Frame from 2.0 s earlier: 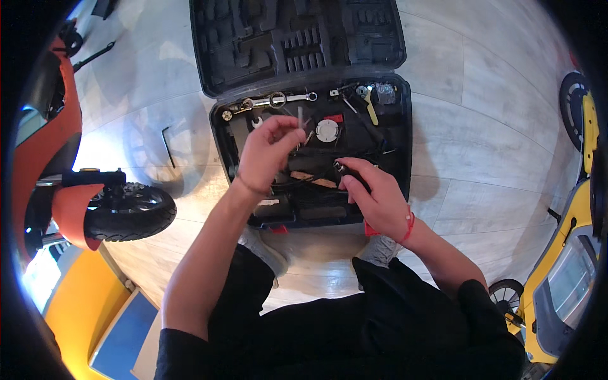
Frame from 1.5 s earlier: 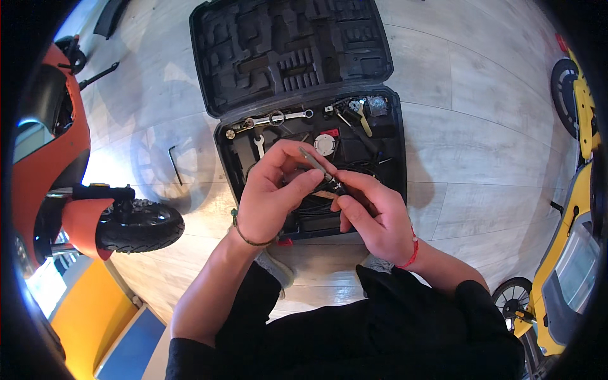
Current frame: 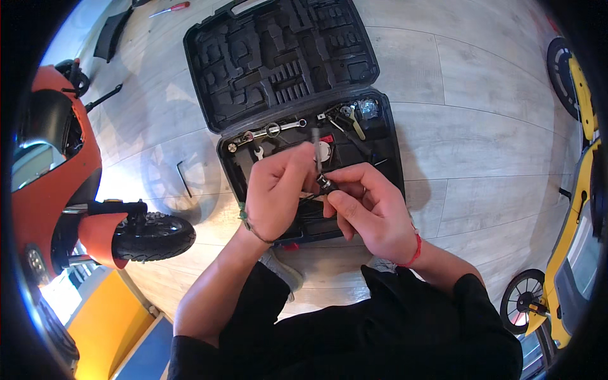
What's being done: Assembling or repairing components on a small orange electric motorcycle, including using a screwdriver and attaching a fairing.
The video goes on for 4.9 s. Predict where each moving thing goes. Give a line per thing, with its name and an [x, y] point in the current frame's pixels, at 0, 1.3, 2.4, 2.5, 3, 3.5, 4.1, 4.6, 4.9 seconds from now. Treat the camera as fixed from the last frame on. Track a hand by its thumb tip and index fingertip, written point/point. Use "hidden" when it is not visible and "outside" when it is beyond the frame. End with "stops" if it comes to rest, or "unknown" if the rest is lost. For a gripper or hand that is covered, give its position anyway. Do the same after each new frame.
black-handled screwdriver: [329, 187] [373, 188] [373, 171] [371, 178] [359, 188] [356, 190] [361, 184] [346, 170] [352, 178]
silver socket bit: hidden hidden [337, 150] [332, 151] [319, 161] [320, 164] [320, 156] [318, 152] [332, 153]
left hand: [308, 152]/[314, 182] [334, 119]/[331, 117] [338, 148]/[339, 148] [335, 149]/[336, 149] [323, 160]/[320, 163] [331, 157]/[326, 188] [334, 147]/[330, 184] [331, 144]/[325, 176] [336, 152]/[331, 182]
right hand: [336, 197]/[330, 181] [372, 194]/[371, 184] [363, 176]/[355, 156] [358, 181]/[349, 161] [352, 196]/[341, 174] [353, 200]/[347, 181] [357, 189]/[354, 167] [344, 176]/[345, 165] [347, 185]/[346, 163]

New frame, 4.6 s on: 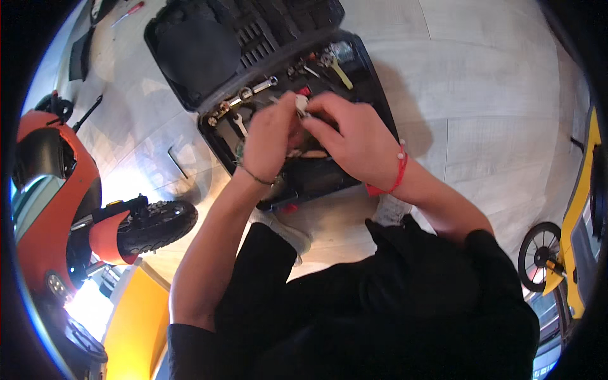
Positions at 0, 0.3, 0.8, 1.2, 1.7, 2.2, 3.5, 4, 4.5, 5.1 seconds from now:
black-handled screwdriver: [315, 119] [326, 126] [403, 164] hidden hidden hidden hidden hidden hidden [59, 327]
silver socket bit: [282, 104] [288, 103] [308, 97] [109, 352] hidden hidden hidden hidden hidden [47, 304]
left hand: [294, 93]/[295, 129] [302, 101]/[307, 135] [335, 90]/[357, 146] outside unknown
right hand: [313, 125]/[314, 113] [322, 135]/[317, 111] [403, 209]/[386, 143] unknown

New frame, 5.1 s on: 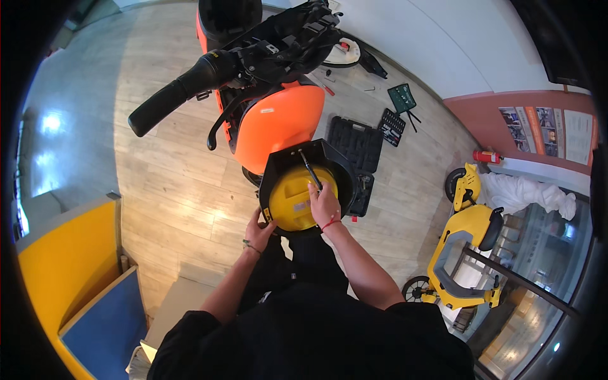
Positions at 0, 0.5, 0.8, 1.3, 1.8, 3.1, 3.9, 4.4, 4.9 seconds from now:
left hand: [276, 222]/[265, 207] [269, 222]/[257, 208] [266, 226]/[252, 214] [271, 221]/[259, 207] stops
right hand: [311, 183]/[317, 186] [319, 176]/[309, 189] [305, 191]/[312, 192] [321, 179]/[306, 193] [326, 177]/[314, 184] [329, 177]/[312, 185] [319, 179]/[310, 192] [328, 181]/[316, 188] [318, 184]/[314, 194]

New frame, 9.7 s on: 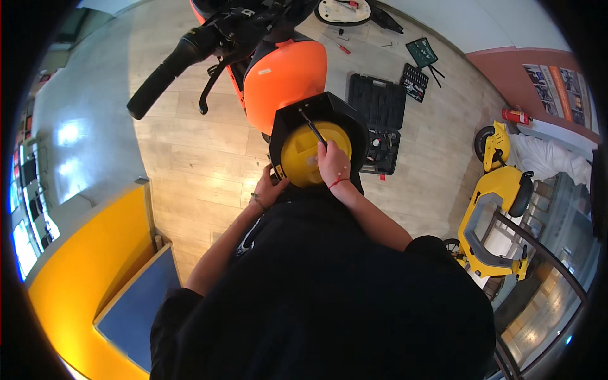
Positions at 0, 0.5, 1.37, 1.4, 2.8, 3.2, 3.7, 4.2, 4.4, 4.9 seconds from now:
left hand: [287, 178]/[273, 162] [289, 180]/[274, 165] [316, 131]/[318, 136] [316, 130]/[318, 135] [326, 135]/[327, 139] [323, 132]/[326, 139] [315, 139]/[321, 142] [318, 135]/[323, 138] stops
right hand: [320, 143]/[322, 150] [318, 136]/[313, 148] [331, 138]/[320, 153] [330, 138]/[321, 155] [333, 141]/[326, 155] [334, 141]/[328, 152] [327, 147]/[318, 157] [329, 139]/[320, 151] [328, 140]/[322, 152] [334, 141]/[326, 155]

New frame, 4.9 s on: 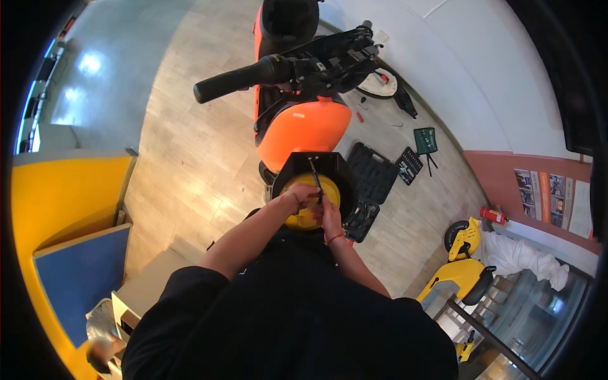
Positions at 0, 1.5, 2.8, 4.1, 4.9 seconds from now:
black-handled screwdriver: [317, 184] [317, 185] [313, 184] [288, 216] [313, 181]
silver socket bit: [312, 165] [311, 166] [310, 166] [279, 205] [310, 167]
left hand: [318, 188]/[318, 193] [318, 186]/[318, 194] [306, 186]/[307, 188] [284, 212]/[278, 203] [257, 203]/[253, 195]
right hand: [327, 196]/[315, 206] [326, 195]/[321, 199] [313, 200]/[321, 202] [278, 223]/[281, 211] [313, 189]/[316, 185]

